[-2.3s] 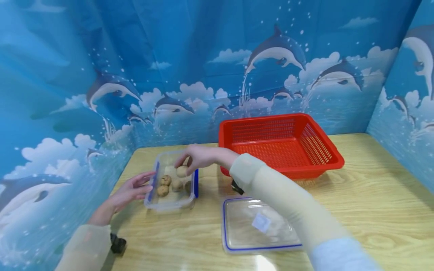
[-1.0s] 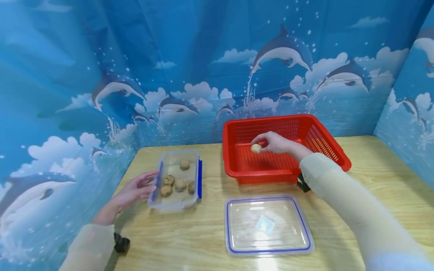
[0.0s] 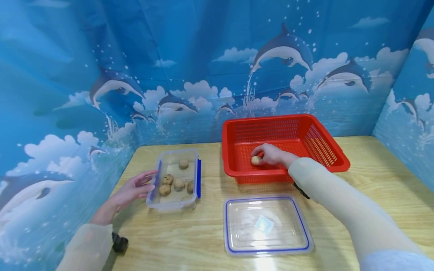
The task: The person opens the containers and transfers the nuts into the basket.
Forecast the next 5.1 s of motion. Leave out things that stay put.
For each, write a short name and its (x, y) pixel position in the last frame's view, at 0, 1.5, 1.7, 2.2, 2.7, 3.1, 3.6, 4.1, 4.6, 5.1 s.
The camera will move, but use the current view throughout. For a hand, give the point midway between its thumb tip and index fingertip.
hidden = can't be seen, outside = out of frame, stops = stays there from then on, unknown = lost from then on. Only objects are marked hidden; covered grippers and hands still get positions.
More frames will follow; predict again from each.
pale walnut: hidden hidden hidden hidden hidden hidden (177, 197) (174, 198) (174, 194) (185, 167)
right hand: (254, 160) (209, 156) (196, 164) (181, 186) (179, 197) (181, 198) (175, 196) (172, 198) (172, 196) (182, 168)

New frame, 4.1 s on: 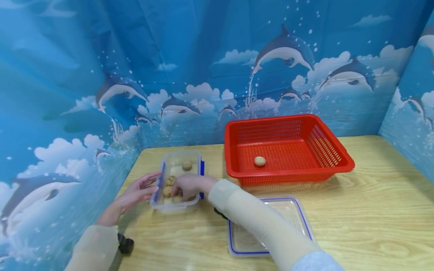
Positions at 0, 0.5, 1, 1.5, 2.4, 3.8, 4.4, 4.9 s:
pale walnut: (177, 199) (177, 195) (187, 168) (221, 141) (271, 145) (278, 159) stops
right hand: (176, 199) (176, 197) (185, 169) (218, 142) (269, 146) (274, 155) (232, 142) (192, 167)

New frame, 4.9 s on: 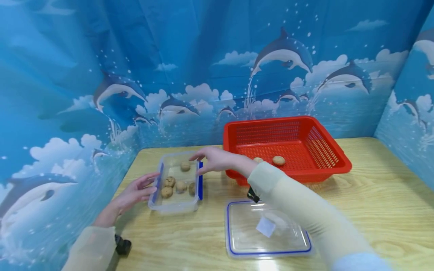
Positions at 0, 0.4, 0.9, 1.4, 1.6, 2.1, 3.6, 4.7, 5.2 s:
darker brown walnut: (192, 189) (192, 189) (192, 189) (192, 189) (190, 191) (187, 192) (189, 169) (268, 145) (292, 150)
right hand: (191, 167) (183, 181) (184, 187) (183, 187) (184, 186) (183, 187) (189, 169) (267, 148) (292, 151)

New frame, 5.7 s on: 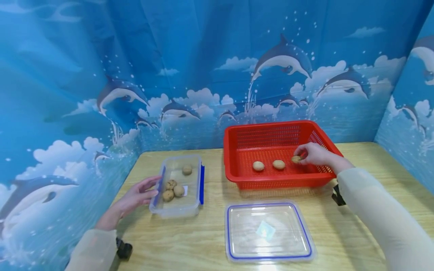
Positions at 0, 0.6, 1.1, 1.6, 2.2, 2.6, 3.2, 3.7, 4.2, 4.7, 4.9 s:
round tan walnut: (178, 191) (178, 191) (178, 191) (178, 191) (178, 191) (178, 191) (179, 190) (180, 196) (181, 195) (183, 179) (193, 167)
right hand: (296, 161) (296, 166) (283, 152) (236, 156) (187, 180) (179, 186) (175, 192) (178, 198) (177, 197) (180, 182) (189, 170)

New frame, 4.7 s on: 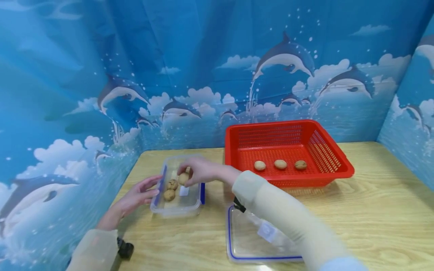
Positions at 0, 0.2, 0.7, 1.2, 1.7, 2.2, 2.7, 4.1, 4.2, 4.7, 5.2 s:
round tan walnut: (184, 178) (194, 166) (233, 144) (245, 152) (247, 163) (247, 168) stops
right hand: (181, 181) (190, 170) (229, 147) (243, 154) (245, 164) (245, 169) (245, 163) (179, 181) (176, 184) (171, 193) (167, 198)

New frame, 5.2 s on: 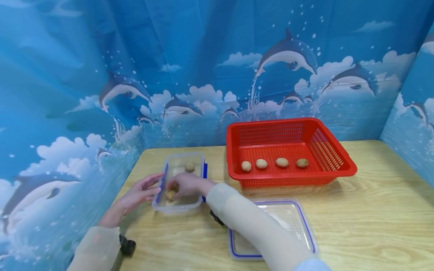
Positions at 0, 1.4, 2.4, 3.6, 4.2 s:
golden tan walnut: (170, 195) (180, 182) (238, 141) hidden (256, 154)
right hand: (169, 196) (179, 183) (236, 142) unknown

